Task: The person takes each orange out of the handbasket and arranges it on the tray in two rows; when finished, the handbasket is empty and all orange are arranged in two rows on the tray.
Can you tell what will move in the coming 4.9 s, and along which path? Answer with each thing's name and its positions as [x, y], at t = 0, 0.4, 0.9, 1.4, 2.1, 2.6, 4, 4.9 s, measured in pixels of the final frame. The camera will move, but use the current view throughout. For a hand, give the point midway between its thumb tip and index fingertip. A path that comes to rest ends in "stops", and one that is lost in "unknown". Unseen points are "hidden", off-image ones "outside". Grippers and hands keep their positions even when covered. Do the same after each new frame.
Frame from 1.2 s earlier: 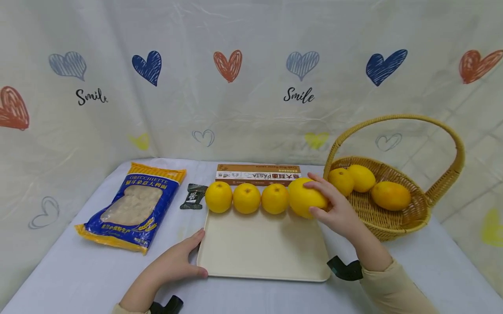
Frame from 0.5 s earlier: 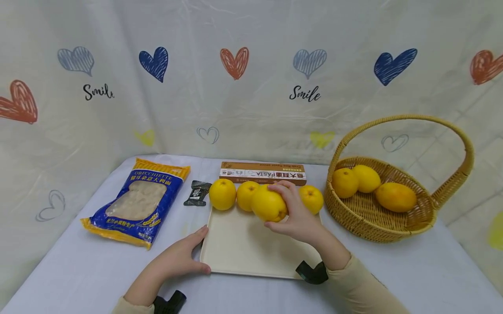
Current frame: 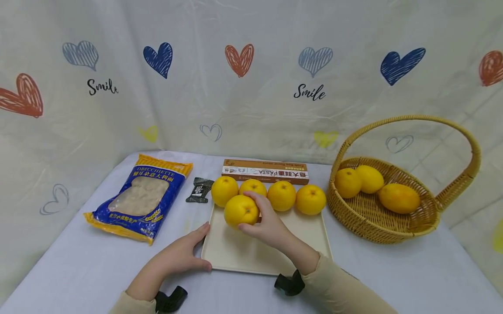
orange: [241, 212] [230, 213] [224, 217] stops
right hand: [248, 209] [237, 209] [231, 212] [229, 213] [234, 215] [237, 218] [359, 179] [356, 179]

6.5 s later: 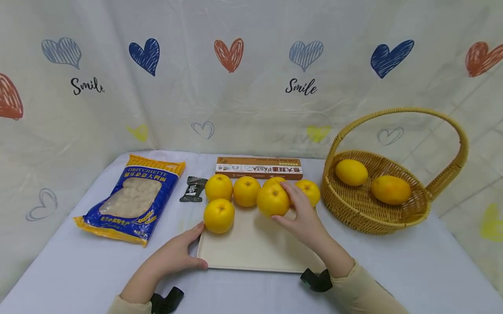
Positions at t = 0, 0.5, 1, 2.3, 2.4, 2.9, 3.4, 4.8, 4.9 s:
orange: [273, 200] [253, 214] [249, 216] stops
orange: [307, 194] [307, 194] [307, 194] [307, 194] [307, 194] [307, 194] [296, 214] [300, 211] [301, 211]
right hand: [284, 200] [261, 213] [258, 214] [254, 215] [254, 215] [258, 214] [301, 214] [306, 211] [307, 209]

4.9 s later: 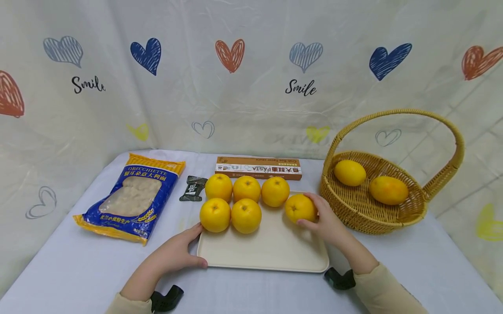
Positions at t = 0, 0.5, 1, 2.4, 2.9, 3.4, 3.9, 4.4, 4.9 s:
orange: [300, 210] [302, 208] [303, 207] [304, 193] stops
right hand: [306, 208] [310, 204] [307, 206] [315, 191] [329, 186] [386, 182] [388, 184] [387, 187] [390, 180]

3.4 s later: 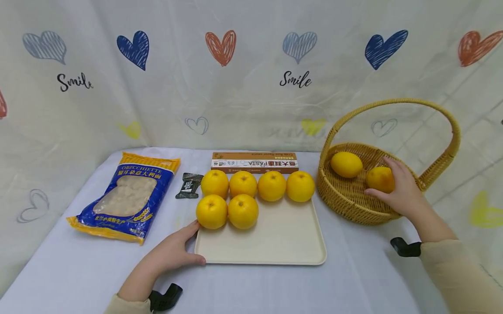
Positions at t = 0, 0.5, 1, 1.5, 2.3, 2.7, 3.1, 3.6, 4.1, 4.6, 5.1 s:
orange: [384, 181] [384, 180] [383, 180] [382, 173] [319, 175] [299, 180] [296, 183] [292, 189] [285, 194] [283, 196] [280, 205]
right hand: [383, 173] [385, 175] [384, 178] [387, 171] [325, 177] [308, 179] [306, 179] [297, 183] [289, 191] [289, 196] [287, 204]

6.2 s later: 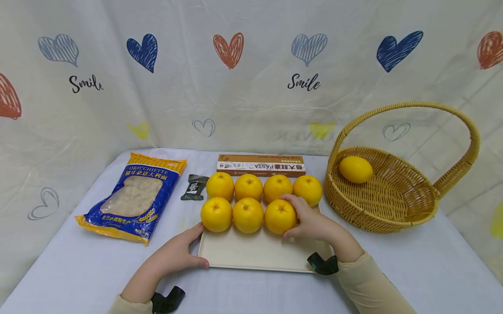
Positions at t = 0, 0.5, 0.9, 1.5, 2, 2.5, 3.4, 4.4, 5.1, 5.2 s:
orange: [355, 169] [355, 169] [355, 169] [355, 169] [354, 170] [353, 174] [357, 172] [325, 188] [319, 209] [317, 211]
right hand: [288, 217] [290, 214] [328, 184] [366, 168] [362, 170] [362, 175] [366, 169] [341, 186] [327, 210] [326, 212]

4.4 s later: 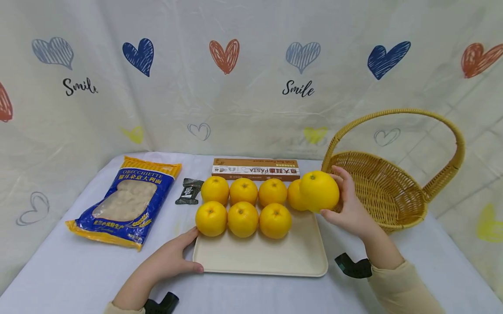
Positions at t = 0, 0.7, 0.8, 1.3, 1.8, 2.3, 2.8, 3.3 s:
orange: [319, 192] [313, 212] [311, 214] [310, 221] stops
right hand: [335, 189] [321, 213] [320, 215] [319, 223] [318, 225] [318, 224] [319, 222] [321, 220]

